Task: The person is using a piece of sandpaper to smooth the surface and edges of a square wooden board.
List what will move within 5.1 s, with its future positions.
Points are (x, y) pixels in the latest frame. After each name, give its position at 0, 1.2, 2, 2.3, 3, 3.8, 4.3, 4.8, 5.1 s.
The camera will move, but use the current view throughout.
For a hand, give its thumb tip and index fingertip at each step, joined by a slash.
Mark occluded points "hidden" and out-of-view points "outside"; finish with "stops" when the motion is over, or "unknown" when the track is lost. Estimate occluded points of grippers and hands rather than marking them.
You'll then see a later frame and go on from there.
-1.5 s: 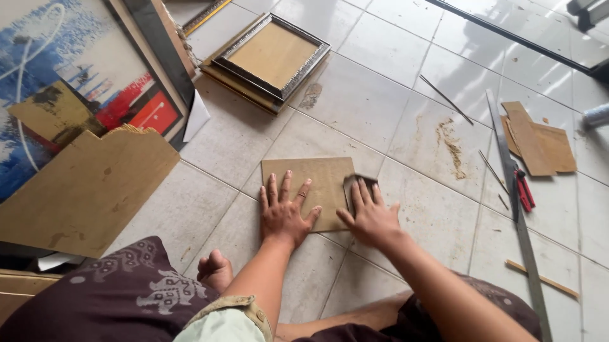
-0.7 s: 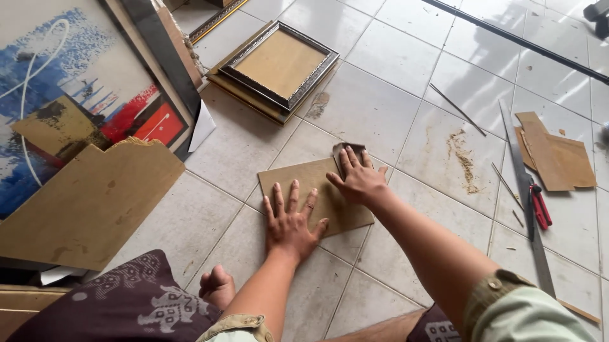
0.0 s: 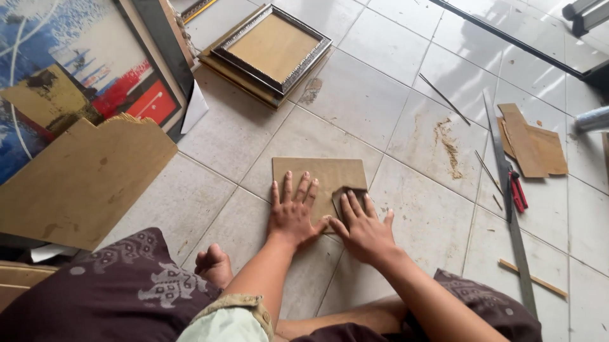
square wooden board: (320, 195) (321, 195) (308, 185) (308, 186) (320, 188) (316, 190) (315, 189) (309, 184) (316, 181)
dark piece of sandpaper: (350, 203) (353, 158) (354, 163) (349, 157) (359, 151) (350, 178) (355, 195) (358, 183) (351, 147)
left hand: (328, 220)/(315, 182) (323, 210)/(314, 180) (325, 205)/(306, 174) (326, 205)/(305, 174) (329, 210)/(315, 177) (321, 208)/(315, 176) (322, 207)/(312, 175) (324, 208)/(312, 177) (332, 215)/(312, 175)
right hand: (330, 218)/(342, 198) (329, 167)/(345, 152) (332, 174)/(346, 157) (329, 174)/(342, 152) (338, 161)/(352, 144) (330, 191)/(342, 171) (331, 218)/(347, 189) (338, 197)/(350, 176) (331, 159)/(343, 141)

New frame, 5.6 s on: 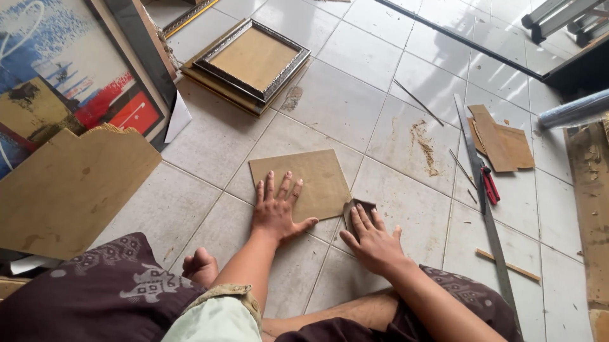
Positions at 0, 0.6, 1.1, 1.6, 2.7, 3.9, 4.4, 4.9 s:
square wooden board: (300, 188) (300, 184) (300, 189) (298, 188) (307, 198) (330, 196) stops
dark piece of sandpaper: (361, 216) (334, 148) (325, 210) (314, 156) (313, 169) (336, 219) (322, 164) (309, 203)
left hand: (315, 223)/(300, 182) (314, 219)/(298, 179) (301, 203)/(274, 171) (302, 207)/(276, 174) (297, 234)/(280, 176) (318, 231)/(293, 179) (303, 233)/(294, 180) (291, 227)/(283, 178)
right hand: (342, 231)/(353, 211) (311, 162)/(326, 143) (307, 230)/(318, 204) (295, 170)/(307, 152) (296, 180)/(306, 164) (316, 233)/(328, 215) (302, 173)/(314, 159) (290, 218)/(300, 199)

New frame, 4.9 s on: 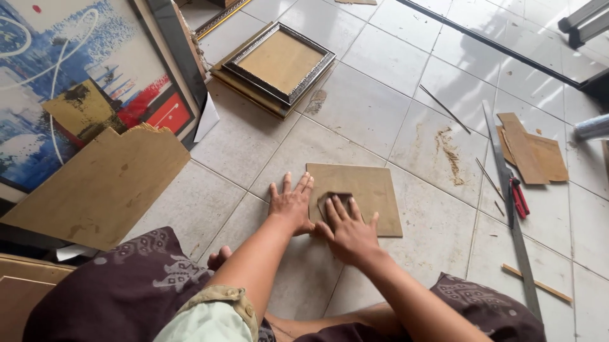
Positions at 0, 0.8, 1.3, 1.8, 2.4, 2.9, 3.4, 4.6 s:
dark piece of sandpaper: (337, 208) (338, 226) (338, 229) (331, 181) (351, 227) (325, 169) (357, 219) (363, 165)
left hand: (317, 230)/(310, 181) (322, 233)/(312, 182) (325, 232)/(309, 176) (314, 230)/(306, 176) (320, 233)/(305, 176) (310, 228)/(303, 175) (321, 236)/(304, 179) (307, 219)/(307, 180)
right hand: (318, 222)/(327, 203) (325, 239)/(326, 221) (330, 232)/(327, 216) (304, 198)/(307, 179) (331, 245)/(334, 223) (314, 184)/(310, 164) (345, 237)/(345, 212) (351, 178)/(356, 158)

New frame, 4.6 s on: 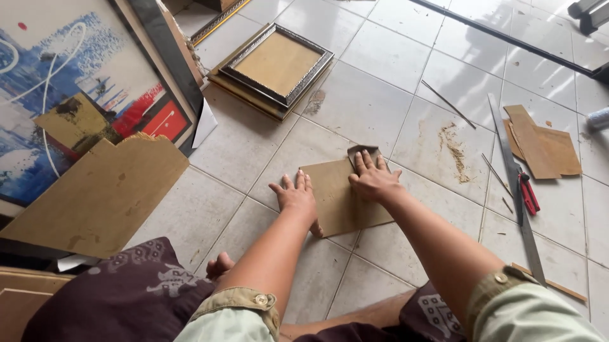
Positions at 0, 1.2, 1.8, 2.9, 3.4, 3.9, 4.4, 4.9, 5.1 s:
square wooden board: (346, 196) (349, 196) (353, 194) (363, 200) (360, 199) (363, 194) (365, 194) (358, 191) (358, 193)
dark piece of sandpaper: (365, 161) (380, 199) (381, 161) (433, 194) (461, 214) stops
left hand: (308, 217)/(308, 178) (307, 210)/(310, 179) (311, 219)/(309, 177) (318, 224)/(316, 180) (322, 227)/(318, 183) (327, 229)/(317, 178) (324, 226)/(316, 176) (392, 198)/(380, 175) (356, 187)/(347, 163)
right hand: (353, 175)/(358, 155) (371, 220)/(372, 194) (367, 176)/(371, 155) (446, 196)/(441, 183) (354, 206)/(357, 187) (346, 185)/(353, 161) (332, 195)/(338, 169) (375, 184)/(383, 162) (374, 182)/(382, 165)

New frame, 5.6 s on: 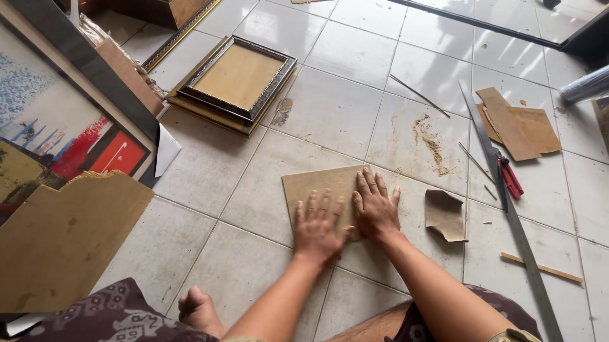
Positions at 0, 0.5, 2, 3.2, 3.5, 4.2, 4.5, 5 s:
square wooden board: (336, 204) (332, 204) (308, 199) (294, 200) stops
dark piece of sandpaper: (444, 216) (444, 216) (445, 211) (328, 171) (327, 166) (334, 152) (335, 186) (334, 192)
left hand: (347, 225)/(336, 197) (309, 238)/(292, 224) (275, 222)/(267, 209) (316, 229)/(305, 202) (315, 228)/(303, 201) (313, 226)/(304, 200) (313, 228)/(304, 201) (308, 230)/(305, 205)
right hand: (354, 193)/(358, 173) (379, 203)/(389, 186) (405, 235)/(430, 218) (310, 192)/(322, 167) (303, 187)/(321, 162) (309, 169)/(327, 149) (311, 208)/(328, 182) (307, 206)/(320, 182)

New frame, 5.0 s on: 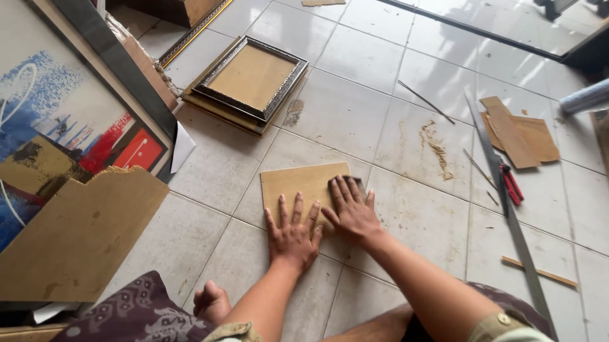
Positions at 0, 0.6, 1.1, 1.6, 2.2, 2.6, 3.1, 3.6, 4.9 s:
dark piece of sandpaper: (347, 192) (348, 211) (348, 167) (369, 223) (346, 157) (355, 211) (330, 178) (337, 218) (329, 199)
left hand: (321, 228)/(318, 203) (323, 229)/(317, 204) (322, 226)/(318, 201) (324, 229)/(318, 204) (322, 226)/(316, 202) (316, 224)/(312, 201) (303, 220)/(287, 194) (316, 237)/(293, 198) (315, 235)/(297, 195)
right hand: (321, 205)/(332, 182) (321, 227)/(334, 201) (322, 176)/(335, 157) (339, 239)/(355, 212) (321, 167)/(333, 148) (330, 227)/(341, 201) (304, 194)/(313, 170) (312, 234)/(320, 207) (305, 217)/(313, 191)

